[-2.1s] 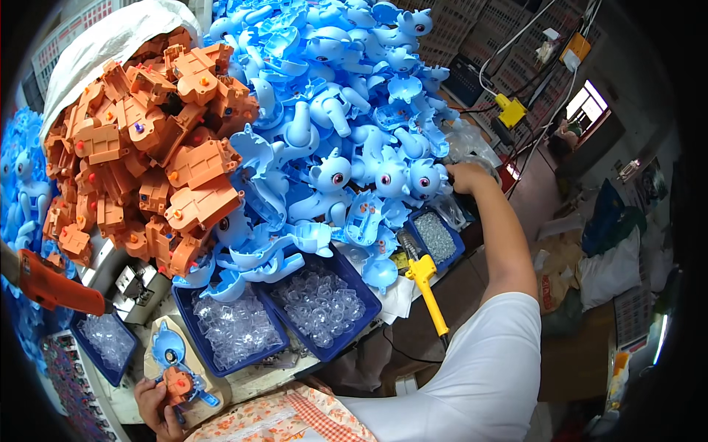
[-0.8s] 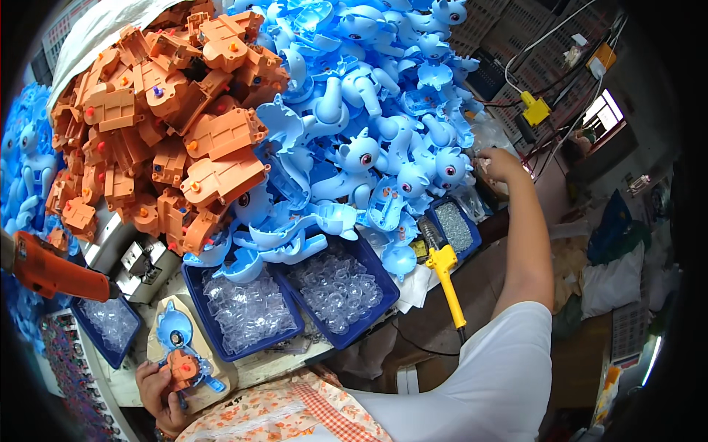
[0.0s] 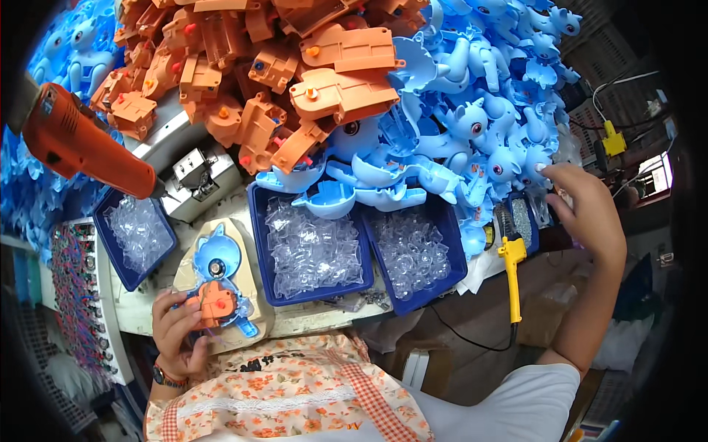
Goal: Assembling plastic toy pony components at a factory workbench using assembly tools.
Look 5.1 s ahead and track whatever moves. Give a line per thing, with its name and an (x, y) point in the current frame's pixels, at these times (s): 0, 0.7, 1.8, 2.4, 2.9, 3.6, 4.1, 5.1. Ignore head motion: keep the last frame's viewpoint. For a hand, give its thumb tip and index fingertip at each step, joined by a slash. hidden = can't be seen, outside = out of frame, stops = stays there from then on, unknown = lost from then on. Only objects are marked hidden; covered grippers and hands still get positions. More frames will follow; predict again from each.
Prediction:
blue pony shell half with legs: (396, 173) (396, 173) (396, 173) (396, 173) (396, 173) (437, 158) (171, 343) (148, 280)
left hand: (203, 340)/(197, 316) (207, 343)/(200, 315) (207, 347)/(187, 305) (204, 347)/(187, 310) (197, 348)/(182, 311) (195, 348)/(184, 312) (125, 333)/(183, 299) (156, 311)/(152, 292)
right hand: (555, 201)/(549, 172) (570, 223)/(569, 193) (568, 181)/(570, 168) (486, 180)/(478, 154) (446, 165)/(437, 132) (479, 137)/(464, 129) (228, 341)/(185, 347) (270, 343)/(260, 339)

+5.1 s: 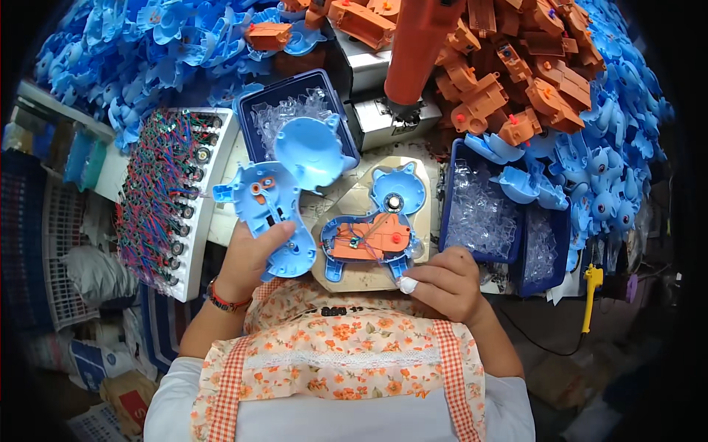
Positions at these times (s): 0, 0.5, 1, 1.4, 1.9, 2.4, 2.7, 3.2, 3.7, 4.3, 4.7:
blue pony shell half with legs: (279, 193) (282, 189) (326, 208) (321, 188) (296, 160) (317, 178) (361, 193) (350, 199) (355, 199) (364, 194) (362, 216)
left hand: (287, 227)/(285, 207) (287, 224)/(304, 211) (321, 235)/(354, 223) (321, 220)/(322, 200) (291, 191)/(289, 174) (316, 215)/(311, 190) (350, 230)/(348, 205) (340, 234)/(340, 207) (343, 236)/(342, 209) (344, 232)/(337, 203) (338, 216)/(338, 200)
right hand: (412, 292)/(409, 285) (413, 263)/(408, 259) (383, 277)/(376, 274) (373, 248)/(370, 238) (359, 230)/(367, 223) (366, 234)/(374, 229) (378, 236)/(387, 231) (362, 236)/(363, 234) (359, 229)/(363, 225) (369, 227)/(369, 221) (381, 223)/(390, 188)

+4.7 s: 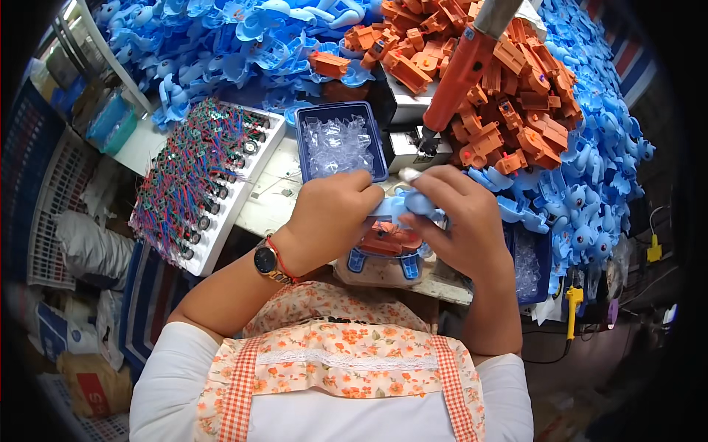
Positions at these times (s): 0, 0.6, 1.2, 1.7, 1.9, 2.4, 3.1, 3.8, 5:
blue pony shell half with legs: (396, 206) (383, 204) (393, 226) (394, 224) (396, 223) (403, 225) stops
orange electric screwdriver: (458, 80) (458, 80) (458, 80) (458, 80) (458, 80) (458, 80) (458, 80) (458, 80) (472, 92)
left hand: (368, 214)/(372, 199) (394, 257)/(394, 242) (341, 271)/(343, 260) (347, 257)/(358, 220) (347, 258)/(357, 222) (344, 262)/(355, 223) (336, 256)/(346, 223) (379, 219)/(380, 209) (421, 225)/(423, 196)
right hand: (410, 212)/(422, 183) (408, 222)/(416, 199) (417, 262)/(416, 254) (409, 292)/(420, 249) (393, 290)/(414, 235) (391, 285)/(408, 242) (374, 275)/(392, 238) (391, 275)/(404, 240) (448, 100)/(462, 79)

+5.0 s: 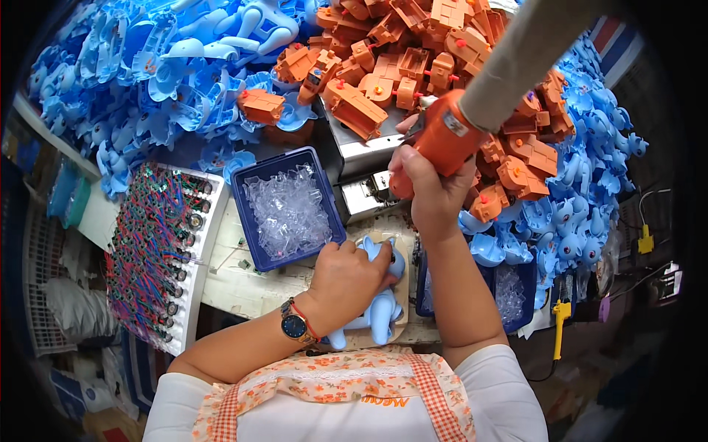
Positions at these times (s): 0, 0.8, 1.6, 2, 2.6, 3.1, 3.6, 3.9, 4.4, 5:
orange electric screwdriver: (440, 144) (436, 181) (447, 169) (482, 230) (466, 242) (461, 184) (440, 253) (412, 276) (457, 204) (482, 290)
left hand: (390, 280)/(389, 249) (380, 280)/(378, 258) (376, 302)/(371, 251) (376, 306)/(371, 254) (376, 308)/(372, 254) (343, 339)/(347, 288) (331, 326)/(342, 294) (331, 325)/(343, 294) (332, 324)/(341, 292) (328, 325)/(330, 290)
right hand: (409, 149)/(427, 115) (371, 189)/(392, 163) (408, 151)/(417, 144) (435, 212)/(445, 190) (424, 232)/(429, 208) (437, 145)/(441, 143) (442, 240)/(447, 176) (394, 272)/(405, 217) (447, 167)/(444, 158) (489, 287)/(491, 212)

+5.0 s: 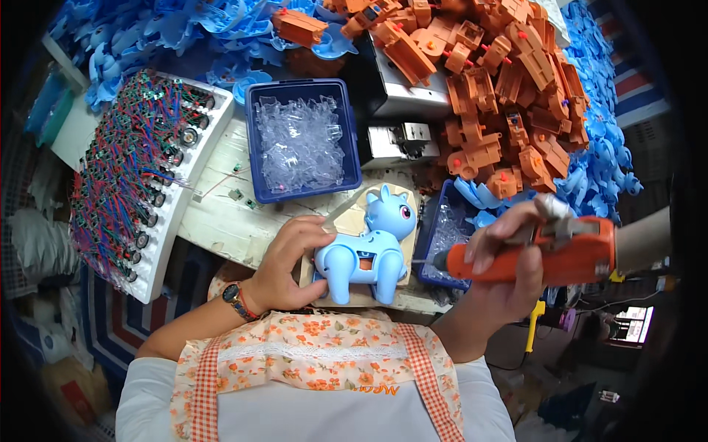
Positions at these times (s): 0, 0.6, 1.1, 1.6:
orange electric screwdriver: (533, 252) (493, 293) (518, 157) (514, 174)
right hand: (533, 252)/(540, 184) (453, 303)/(445, 269) (504, 115)/(505, 114) (512, 148)/(497, 115)

